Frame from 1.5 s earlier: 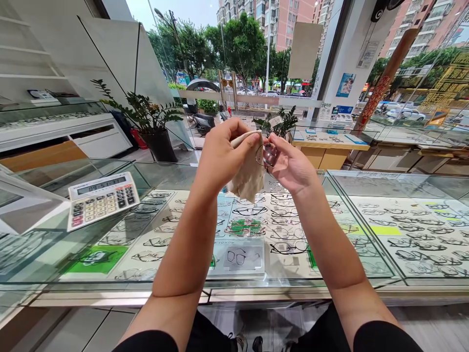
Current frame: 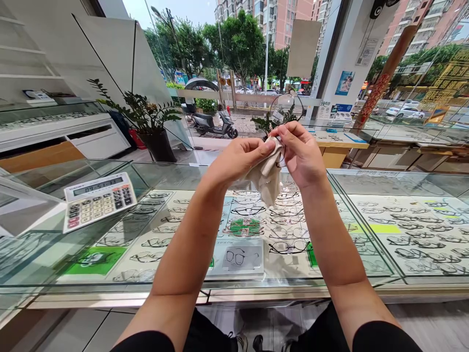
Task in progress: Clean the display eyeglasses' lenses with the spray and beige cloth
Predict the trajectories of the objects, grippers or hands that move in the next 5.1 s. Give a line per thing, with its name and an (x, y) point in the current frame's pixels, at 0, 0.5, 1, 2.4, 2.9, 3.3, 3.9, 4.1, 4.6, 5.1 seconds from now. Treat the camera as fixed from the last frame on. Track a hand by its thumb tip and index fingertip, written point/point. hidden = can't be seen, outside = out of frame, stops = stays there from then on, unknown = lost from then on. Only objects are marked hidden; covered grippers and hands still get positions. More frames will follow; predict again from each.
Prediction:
beige cleaning cloth: (265, 172) (269, 154) (274, 156) (277, 159) (277, 159) (274, 161) (277, 161) (274, 162) (278, 158) (278, 157)
left hand: (282, 145)/(265, 161) (280, 145)/(263, 146) (286, 150)/(280, 155) (294, 149)/(283, 154) (291, 155)/(287, 148) (290, 154)/(280, 146) (289, 154)/(279, 146) (288, 150)/(280, 144) (291, 149)/(287, 143) (296, 145)/(288, 144)
right hand: (277, 125)/(282, 132) (279, 122)/(278, 131) (285, 126)/(282, 132) stops

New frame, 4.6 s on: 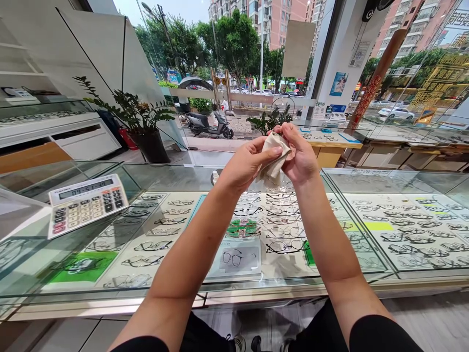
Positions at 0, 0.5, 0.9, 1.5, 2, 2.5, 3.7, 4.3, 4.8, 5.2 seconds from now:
beige cleaning cloth: (274, 158) (275, 157) (271, 152) (251, 150) (251, 150) (248, 148) (253, 152) (255, 149) (252, 147) (256, 147)
black thin-rimmed round eyeglasses: (281, 128) (280, 129) (278, 128) (269, 143) (265, 148) (263, 148) (265, 150) (265, 151) (258, 158) (263, 151)
left hand: (287, 149)/(283, 143) (292, 145)/(284, 144) (279, 133)/(278, 146) (247, 116)/(258, 135) (251, 118)/(260, 130) (245, 116)/(252, 132) (263, 139)/(260, 135) (265, 144)/(259, 134) (266, 127)/(258, 136) (264, 131)/(262, 133)
right hand: (284, 122)/(284, 131) (281, 124)/(281, 133) (280, 124)/(282, 133) (275, 142)/(279, 146) (266, 149)/(271, 153) (262, 150)/(267, 153) (264, 146)/(268, 152) (264, 147)/(266, 152) (256, 153)/(260, 158) (261, 147)/(265, 154)

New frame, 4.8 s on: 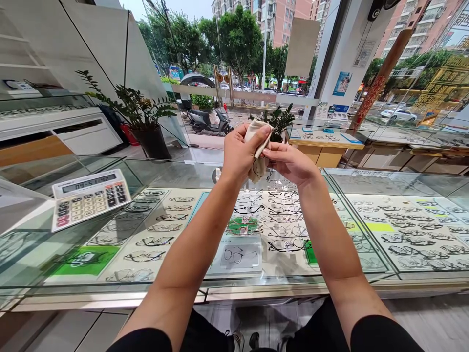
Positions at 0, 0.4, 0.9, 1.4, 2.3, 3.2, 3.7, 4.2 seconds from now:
beige cleaning cloth: (258, 145) (262, 145) (258, 147) (257, 148) (265, 146) (259, 145) (256, 144) (248, 166)
black thin-rimmed round eyeglasses: (264, 155) (269, 149) (267, 152) (265, 155) hidden (263, 157) (274, 150) (282, 150)
left hand: (273, 125)/(264, 134) (270, 129)/(268, 131) (265, 119)/(264, 134) (267, 119)/(264, 135) (255, 127)/(253, 135) unknown

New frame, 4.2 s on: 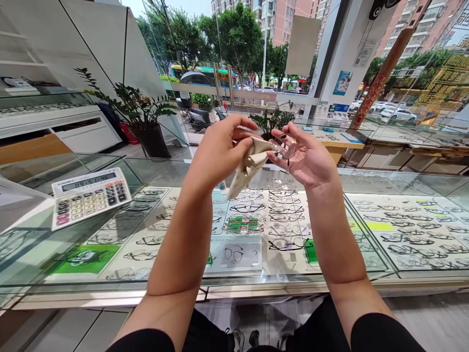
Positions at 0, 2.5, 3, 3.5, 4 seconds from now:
beige cleaning cloth: (249, 164) (154, 242) stops
black thin-rimmed round eyeglasses: (283, 149) (321, 178) (324, 157) (327, 154) (277, 110)
left hand: (252, 143)/(258, 131) (210, 162)/(193, 153) (307, 166)/(290, 98) (306, 159)/(301, 117) (266, 126)/(240, 91)
right hand: (292, 115)/(282, 132) (309, 159)/(315, 164) (319, 140)/(320, 158) (317, 144)/(318, 162) (293, 143)/(321, 98)

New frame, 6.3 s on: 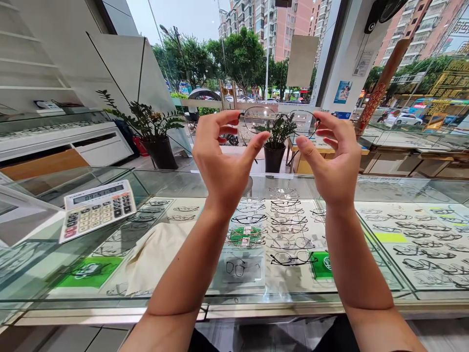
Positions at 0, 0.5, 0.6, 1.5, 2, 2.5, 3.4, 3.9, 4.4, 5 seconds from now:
black thin-rimmed round eyeglasses: (278, 122) (278, 122) (279, 122) (273, 123) (276, 125) (276, 129) (273, 130) (300, 127) (328, 126) (338, 222)
left hand: (268, 142)/(241, 110) (272, 143)/(243, 109) (270, 141)/(242, 111) (267, 144)/(234, 114) (271, 149)/(237, 114) (276, 146)/(242, 116) (273, 139)/(240, 119) (270, 133)/(273, 139) (265, 128)/(259, 138) (245, 127)/(220, 133)
right hand: (300, 139)/(310, 114) (299, 138)/(312, 112) (301, 138)/(316, 110) (307, 141)/(311, 113) (321, 129)/(313, 123) (320, 129)/(312, 122) (313, 131)/(304, 128) (289, 145)/(285, 136) (318, 150)/(315, 148) (341, 230)/(342, 233)

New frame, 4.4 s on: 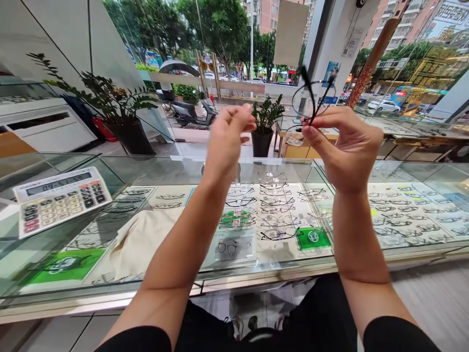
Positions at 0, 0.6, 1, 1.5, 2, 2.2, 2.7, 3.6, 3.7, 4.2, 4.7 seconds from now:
black thin-rimmed round eyeglasses: (314, 101) (321, 200) (317, 200) hidden hidden hidden hidden hidden hidden hidden hidden
pink-gold thin-rimmed eyeglasses: hidden hidden hidden (316, 194) (314, 174) (289, 167) (271, 148) (266, 141) (265, 140) (262, 136) (261, 134)
left hand: (250, 102)/(244, 116) (228, 96)/(200, 104) (219, 92)/(197, 99) (226, 103)/(213, 113) (229, 86)/(214, 104) (214, 73)/(203, 114) (227, 69)/(214, 121) (261, 142)/(254, 148) (262, 142)/(253, 149) (263, 138)/(250, 141) (265, 136)/(248, 141)
right hand: (304, 127)/(301, 126) (323, 207)/(324, 210) (321, 208)/(321, 211) (317, 196)/(316, 197) (317, 179)/(316, 183) (293, 171)/(294, 174) (275, 152)/(272, 151) (284, 152)/(264, 145) (284, 152)/(263, 144) (280, 153)/(257, 140) (279, 153)/(254, 135)

